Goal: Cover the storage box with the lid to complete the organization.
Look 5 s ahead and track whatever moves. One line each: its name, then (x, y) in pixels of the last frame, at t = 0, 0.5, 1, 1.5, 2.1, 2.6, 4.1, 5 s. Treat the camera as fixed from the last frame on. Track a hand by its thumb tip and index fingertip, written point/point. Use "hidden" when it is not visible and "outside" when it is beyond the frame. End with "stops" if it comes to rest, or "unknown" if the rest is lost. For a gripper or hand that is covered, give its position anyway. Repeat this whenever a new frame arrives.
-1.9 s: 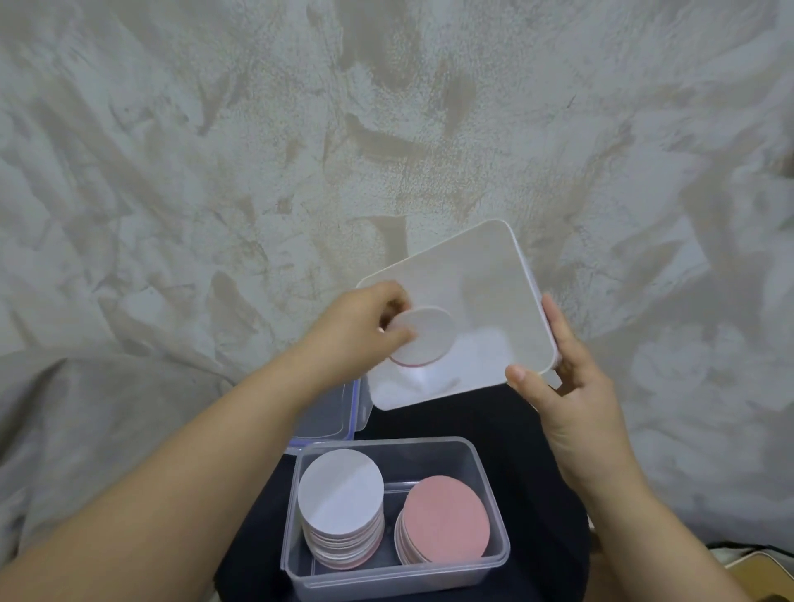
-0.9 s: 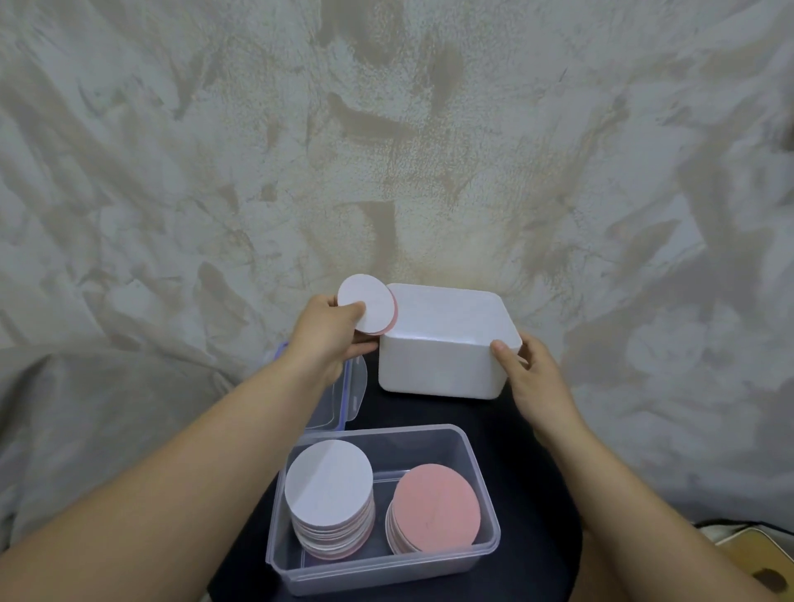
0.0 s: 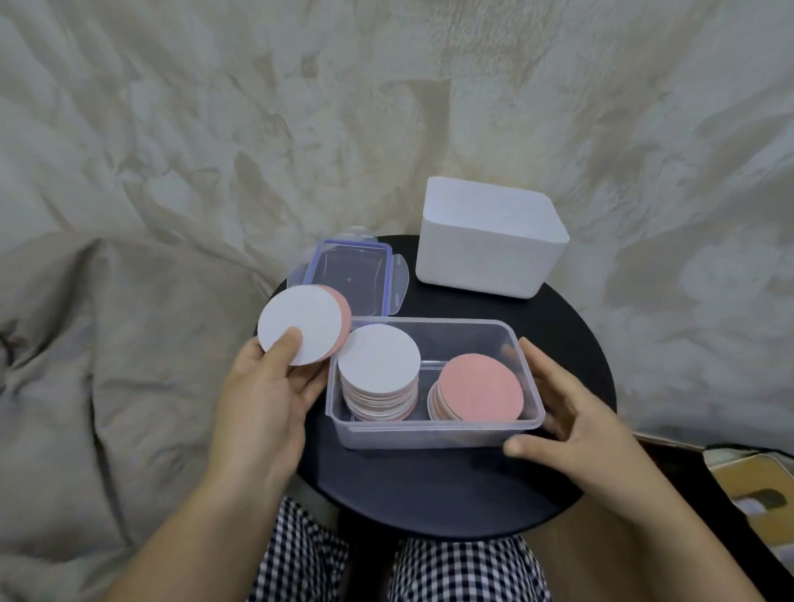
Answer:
small bunch of white and pink round pads: (304, 324) (378, 279) (401, 342) (472, 430) (466, 437) (456, 435) (544, 330) (535, 342)
clear storage box with round pads: (433, 382) (478, 337) stops
left hand: (295, 327)/(299, 311) (367, 283)/(363, 274) (382, 333)/(385, 318) (465, 425)/(478, 362) (432, 418)/(445, 386) (427, 418)/(437, 401) (505, 308)/(512, 293) (517, 293)/(520, 282)
right hand: (501, 465)/(511, 340) (530, 379)/(552, 308) (558, 413)/(576, 382) (488, 432)/(493, 377) (490, 435)/(495, 401) (488, 433)/(485, 401) (528, 384)/(563, 321) (529, 383)/(565, 319)

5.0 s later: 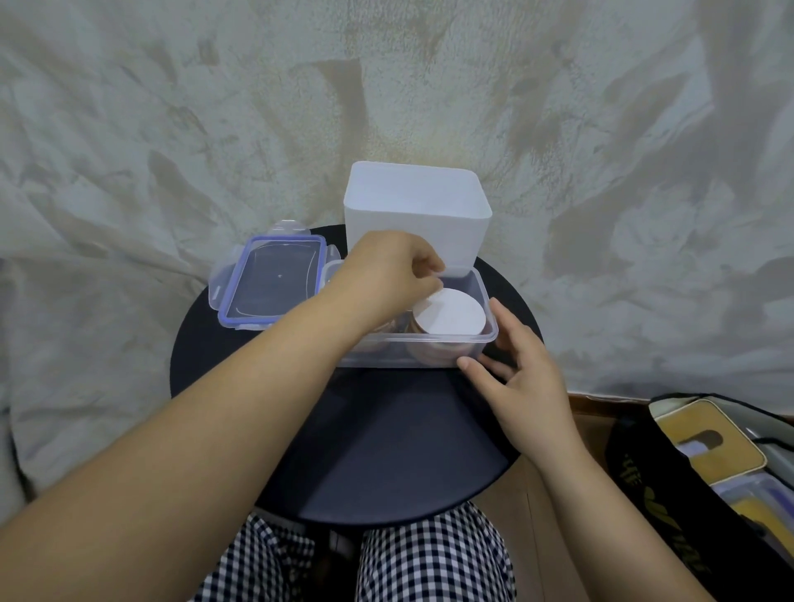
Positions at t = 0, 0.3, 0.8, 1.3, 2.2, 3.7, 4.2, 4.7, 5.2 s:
clear storage box with round pads: (409, 318) (406, 314) (404, 314) (403, 314) (396, 349) stops
clear lid with purple rim: (275, 279) (275, 279) (264, 280) (244, 234) (414, 292) (401, 330) stops
left hand: (438, 272)/(443, 260) (278, 268)/(292, 257) (264, 312)/(264, 307) (145, 260)/(180, 250) (326, 267)/(317, 261) (318, 301)/(313, 292) (313, 304)/(312, 292) (310, 308)/(339, 300) (372, 327)/(385, 326)
right hand: (460, 360)/(487, 293) (460, 361)/(485, 296) (459, 358)/(484, 296) (464, 348)/(487, 295) (496, 288)/(501, 274) (491, 325)/(498, 302) (485, 330)/(496, 304) (484, 331)/(489, 303) (490, 340)/(483, 314)

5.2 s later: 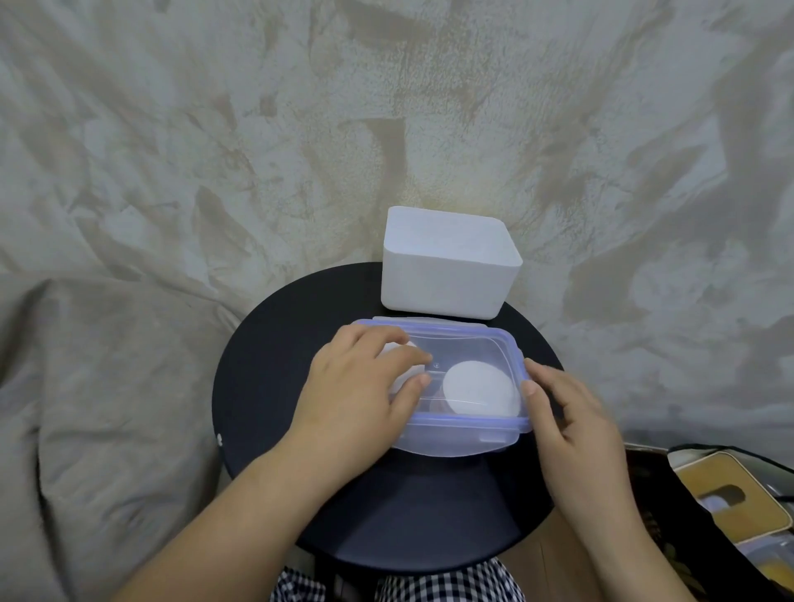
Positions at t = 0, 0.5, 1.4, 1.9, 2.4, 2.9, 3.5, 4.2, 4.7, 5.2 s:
clear storage box with round pads: (434, 391) (434, 391) (434, 390) (432, 388) (434, 386) (436, 390) (437, 389) (438, 358) (435, 327) (439, 327)
clear lid with purple rim: (435, 374) (433, 374) (436, 374) (434, 372) (435, 369) (437, 374) (438, 373) (438, 342) (435, 311) (440, 311)
left hand: (420, 369)/(427, 367) (420, 370)/(428, 362) (427, 428)/(393, 346) (405, 437)/(387, 351) (423, 367)/(402, 319) (428, 352)/(417, 304) (424, 341)/(413, 302) (402, 394)/(366, 315) (407, 349)/(369, 283) (424, 349)/(420, 313)
right hand: (528, 386)/(519, 360) (521, 398)/(522, 358) (473, 437)/(483, 360) (468, 434)/(476, 372) (467, 369)/(459, 323) (438, 366)/(440, 310) (448, 348)/(452, 306) (467, 403)/(507, 326) (461, 358)/(477, 301) (463, 361)/(466, 323)

